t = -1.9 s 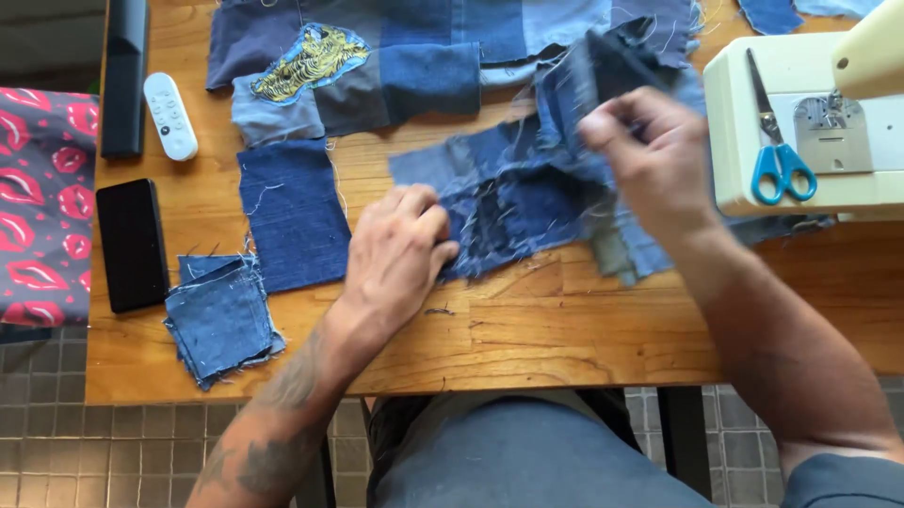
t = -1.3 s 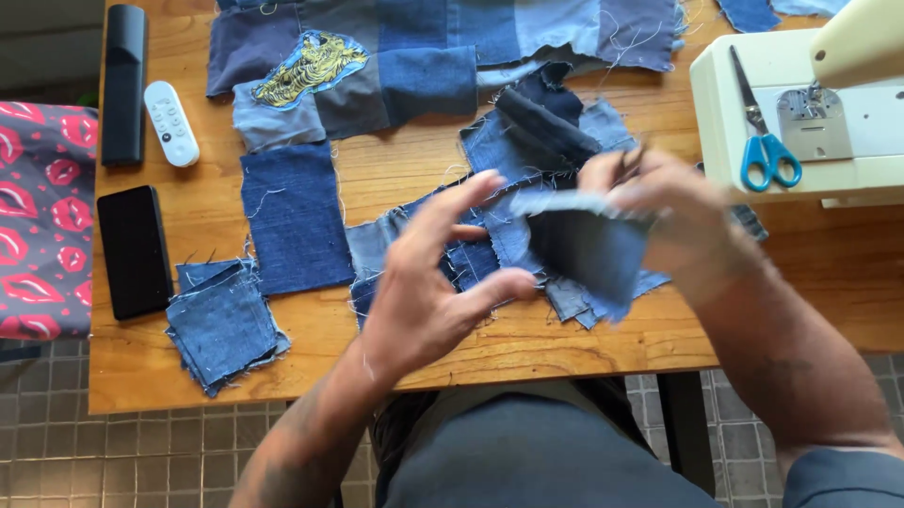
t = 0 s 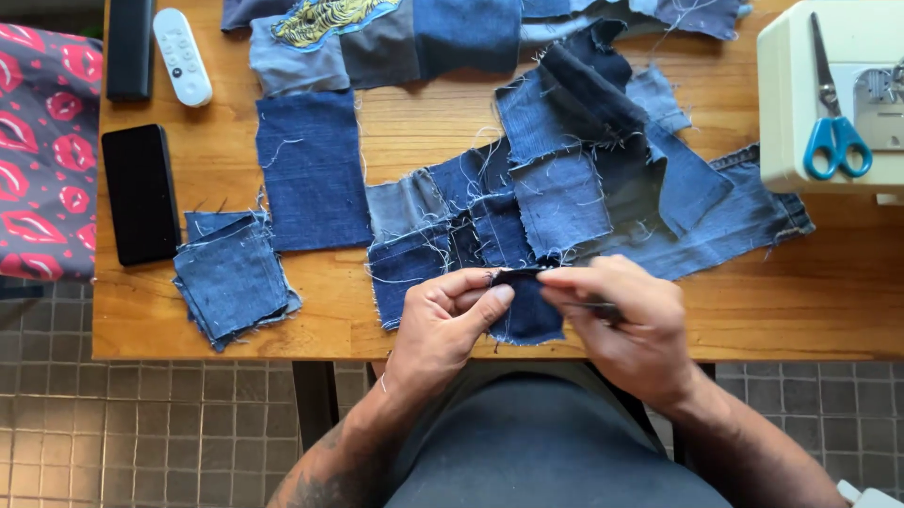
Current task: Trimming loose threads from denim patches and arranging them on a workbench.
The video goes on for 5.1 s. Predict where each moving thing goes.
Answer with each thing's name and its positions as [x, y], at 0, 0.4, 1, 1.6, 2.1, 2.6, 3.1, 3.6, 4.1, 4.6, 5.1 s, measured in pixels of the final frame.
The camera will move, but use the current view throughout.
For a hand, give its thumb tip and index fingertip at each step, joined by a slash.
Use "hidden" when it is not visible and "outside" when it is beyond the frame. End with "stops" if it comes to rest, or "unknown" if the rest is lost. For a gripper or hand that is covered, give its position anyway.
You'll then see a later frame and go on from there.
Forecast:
small dark denim patch: [523, 303] [518, 305] [521, 305] [525, 285] [519, 297] [518, 310] [519, 304] [521, 302] [521, 305] [510, 280] [507, 275]
black thread snips: [600, 306] [579, 285] [583, 269] [604, 290] [581, 290] [580, 300] [593, 301] [589, 308] [585, 302] [570, 283] [536, 283]
left hand: [506, 293]/[508, 272] [506, 283]/[511, 279] [497, 279]/[505, 247] [513, 294]/[511, 246] [508, 306]/[483, 222] [510, 311]/[479, 223] [510, 307]/[480, 221] [513, 305]/[486, 225] [504, 301]/[486, 233] [487, 279]/[464, 213] [490, 281]/[464, 215]
right hand: [540, 292]/[541, 282] [533, 275]/[530, 277] [541, 271]/[547, 265] [553, 288]/[557, 296] [524, 268]/[521, 260] [523, 290]/[522, 275] [533, 285]/[533, 277] [529, 292]/[531, 272] [529, 292]/[531, 266] [576, 294]/[572, 281] [544, 297]/[538, 311]

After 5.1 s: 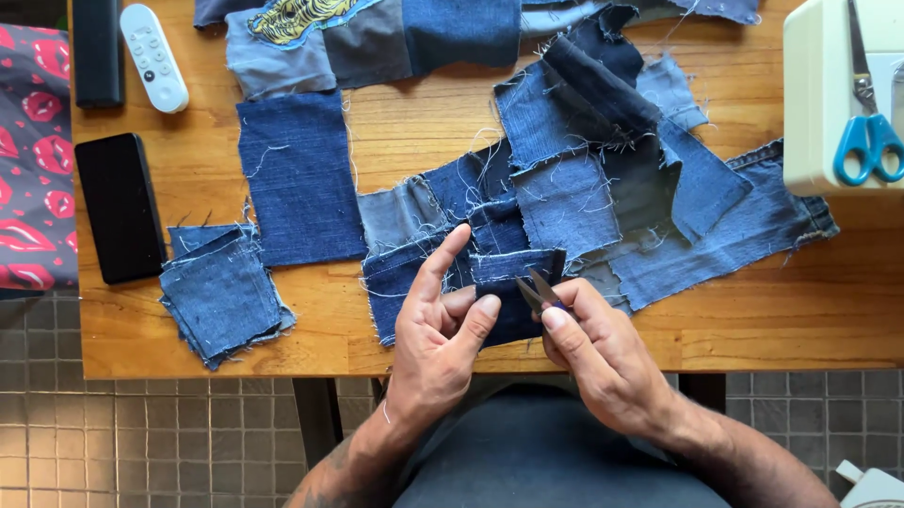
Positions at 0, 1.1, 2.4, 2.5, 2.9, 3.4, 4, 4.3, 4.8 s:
small dark denim patch: [513, 294] [518, 302] [493, 289] [489, 299] [479, 291] [487, 302] [501, 305] [499, 306] [489, 299]
black thread snips: [544, 299] [602, 294] [604, 313] [612, 306] [604, 307] [608, 293] [653, 270] [643, 275] [655, 277]
left hand: [495, 302]/[466, 228] [497, 305]/[478, 235] [524, 309]/[500, 278] [515, 309]/[491, 288] [507, 296]/[487, 293] [530, 314]/[509, 296] [533, 328]/[514, 295] [538, 330]/[517, 289] [522, 316]/[510, 296]
right hand: [552, 315]/[546, 328] [594, 315]/[590, 293] [537, 304]/[543, 271] [547, 293]/[560, 245] [535, 302]/[551, 242] [537, 287]/[558, 228] [586, 248]/[610, 211] [579, 249]/[584, 226] [616, 237]/[605, 225]

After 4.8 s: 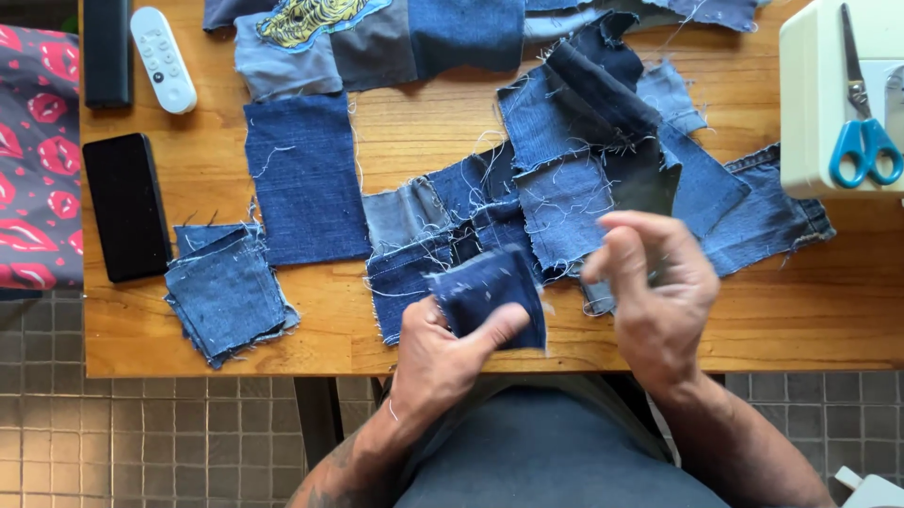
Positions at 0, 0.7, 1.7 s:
black thread snips: [654, 274] [601, 305] [729, 315]
left hand: [523, 313]/[511, 294] [448, 270]/[484, 322] outside
right hand: [616, 235]/[604, 223] [550, 279]/[546, 274] [679, 287]/[662, 272]

